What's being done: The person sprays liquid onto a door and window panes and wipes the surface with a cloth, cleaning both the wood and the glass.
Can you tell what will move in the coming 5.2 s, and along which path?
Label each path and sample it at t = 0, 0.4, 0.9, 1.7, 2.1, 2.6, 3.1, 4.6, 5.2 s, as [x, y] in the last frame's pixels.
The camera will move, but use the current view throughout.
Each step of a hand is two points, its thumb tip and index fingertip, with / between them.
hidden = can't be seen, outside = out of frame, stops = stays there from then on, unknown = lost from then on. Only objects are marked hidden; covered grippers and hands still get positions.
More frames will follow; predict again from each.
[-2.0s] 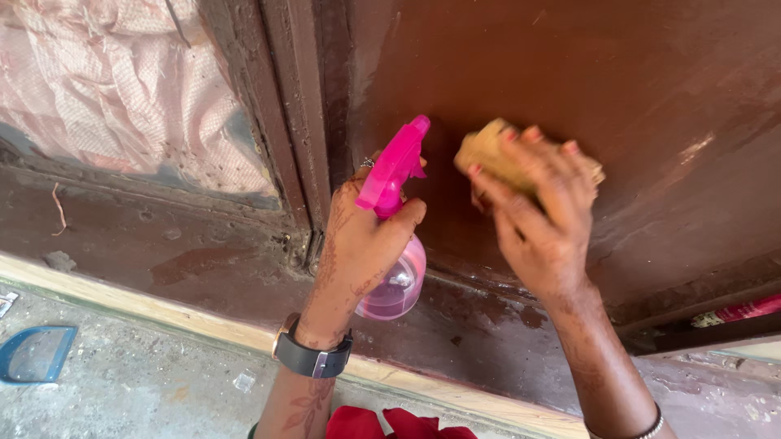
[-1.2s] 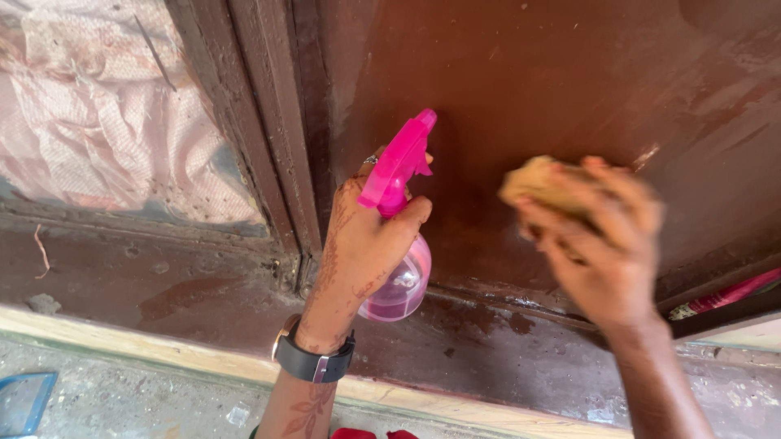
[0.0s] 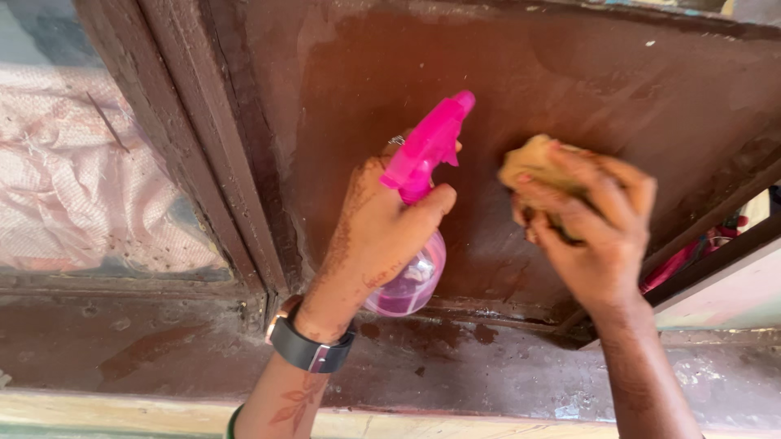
pink spray bottle: [412, 213] [410, 198] [372, 216] [388, 198] [476, 123] outside outside hidden hidden
tan cleaning cloth: [549, 183] [527, 179] [596, 177] [614, 74] outside outside outside outside hidden
left hand: [446, 189]/[456, 139] [443, 173]/[461, 117] [408, 194]/[424, 132] [435, 169]/[460, 93] [551, 107]/outside outside unknown
right hand: [539, 216]/[527, 191] [518, 215]/[508, 185] [582, 195]/[597, 150] [587, 97]/[609, 38] outside outside unknown

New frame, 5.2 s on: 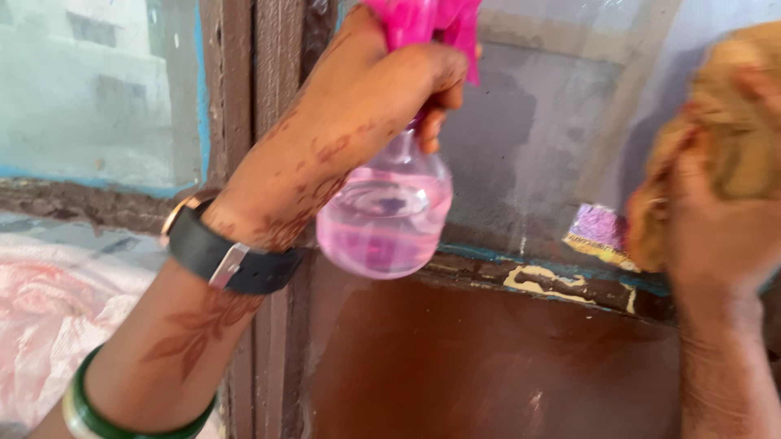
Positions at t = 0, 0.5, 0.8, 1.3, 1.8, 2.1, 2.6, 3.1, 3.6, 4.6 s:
pink spray bottle: [397, 134] [415, 160] [395, 149] [394, 153] [436, 75] [422, 75] [392, 75] [367, 70] [339, 53] [368, 179]
tan cleaning cloth: [714, 140] outside [621, 134] [594, 89] [671, 3] outside [642, 89] [577, 70] [543, 122] outside
left hand: [455, 65]/[446, 81] [476, 100]/[507, 71] [446, 103]/[449, 116] [452, 94]/[458, 109] [494, 2]/[497, 24] outside/[482, 28] outside/[465, 5] outside/[416, 22] outside [432, 116]/[473, 75]
right hand: [601, 119]/[615, 85] outside [590, 150]/[602, 98] [568, 106]/[577, 45] outside [695, 1]/outside [618, 100]/[637, 44] [553, 84]/[558, 25] [520, 143]/[512, 101] outside

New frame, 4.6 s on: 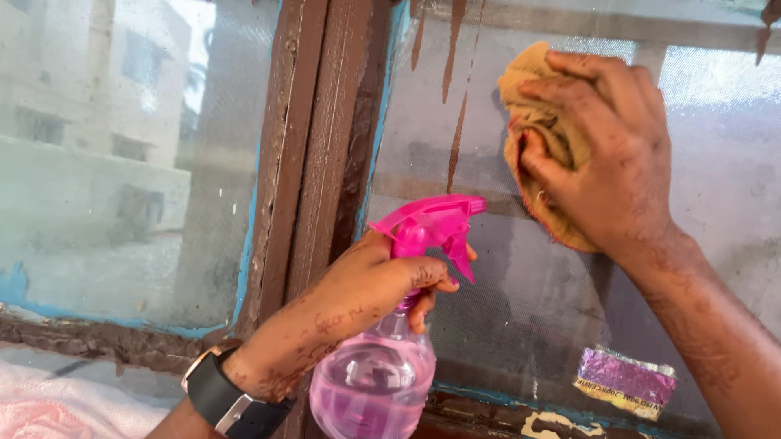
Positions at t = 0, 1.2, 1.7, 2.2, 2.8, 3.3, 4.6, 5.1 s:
pink spray bottle: [390, 323] [335, 347] [311, 334] [303, 349] [377, 308] [458, 313] [417, 414] outside
tan cleaning cloth: [555, 140] [409, 303] [439, 91] [392, 214] [465, 240] [659, 182] [710, 371] [639, 377]
left hand: [444, 272]/[475, 237] [363, 302]/[372, 311] [344, 283]/[362, 283] [334, 301]/[341, 316] [405, 270]/[405, 286] [494, 271]/[484, 293] [446, 408]/[464, 367] [478, 423]/[489, 402]
right hand: [530, 141]/[538, 97] [403, 330]/[395, 287] [414, 104]/[411, 34] [372, 238]/[367, 187] [451, 252]/[446, 211] [639, 160]/[661, 127] [692, 370]/[735, 329] [621, 393]/[650, 365]

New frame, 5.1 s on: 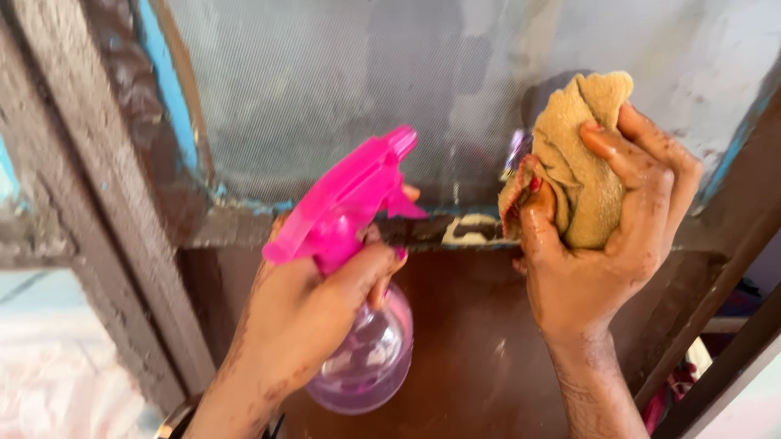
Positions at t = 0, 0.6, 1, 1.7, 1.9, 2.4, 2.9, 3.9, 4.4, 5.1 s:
pink spray bottle: [350, 280] [339, 371] [327, 400] [320, 419] [328, 435] outside outside outside outside outside
tan cleaning cloth: [571, 165] [519, 260] [449, 302] [455, 387] [526, 363] [489, 386] [476, 381] [453, 416] [504, 417] [561, 379]
left hand: [389, 253]/[403, 228] [374, 348]/[379, 289] [356, 379]/[357, 324] [331, 399]/[329, 352] [339, 411]/[342, 367] outside/[345, 413] outside/[335, 437] outside outside outside/[162, 387]
right hand: [549, 188]/[586, 145] [480, 273]/[528, 251] [430, 319]/[449, 301] [444, 411]/[449, 377] [510, 391]/[530, 359] [484, 409]/[492, 386] [477, 421]/[472, 385] outside/[451, 418] [502, 437]/[503, 411] [555, 403]/[557, 371]

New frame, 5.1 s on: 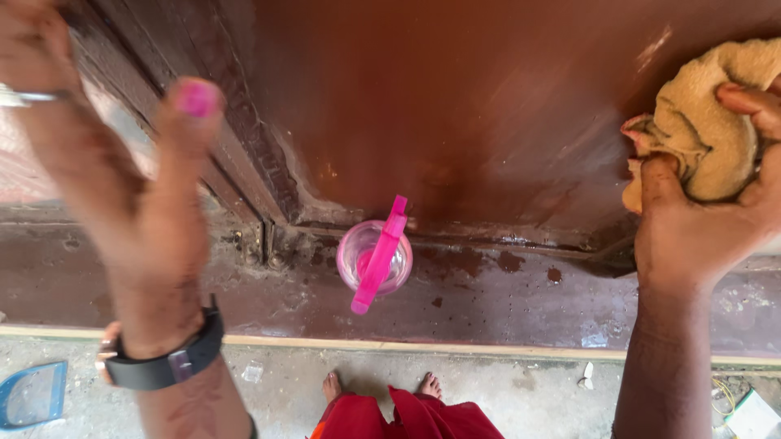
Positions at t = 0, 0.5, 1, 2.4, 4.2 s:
tan cleaning cloth: [705, 122] [698, 123] [641, 158] [494, 189] hidden
left hand: [129, 141]/[94, 57] [339, 151]/outside [366, 129]/outside [346, 122]/outside unknown
right hand: [667, 157]/[715, 105] [657, 159]/[707, 124] [609, 182]/[662, 139] [490, 200]/[514, 163] unknown

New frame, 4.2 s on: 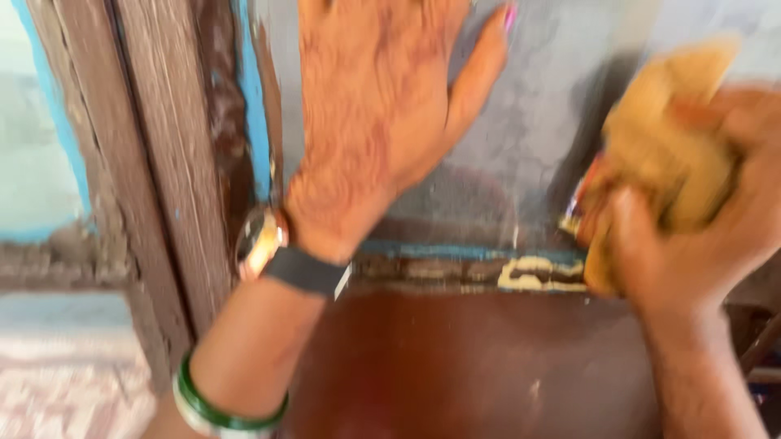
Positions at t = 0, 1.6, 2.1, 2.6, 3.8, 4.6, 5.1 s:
tan cleaning cloth: [659, 152] [645, 202] [646, 120] [636, 143] [582, 175] [608, 166] [551, 175]
right hand: [559, 221]/[571, 174] [641, 203]/[681, 165] [666, 137]/[690, 77] [609, 171]/[632, 99] [566, 224]/[568, 147] [596, 201]/[614, 116] [550, 214]/[573, 140]

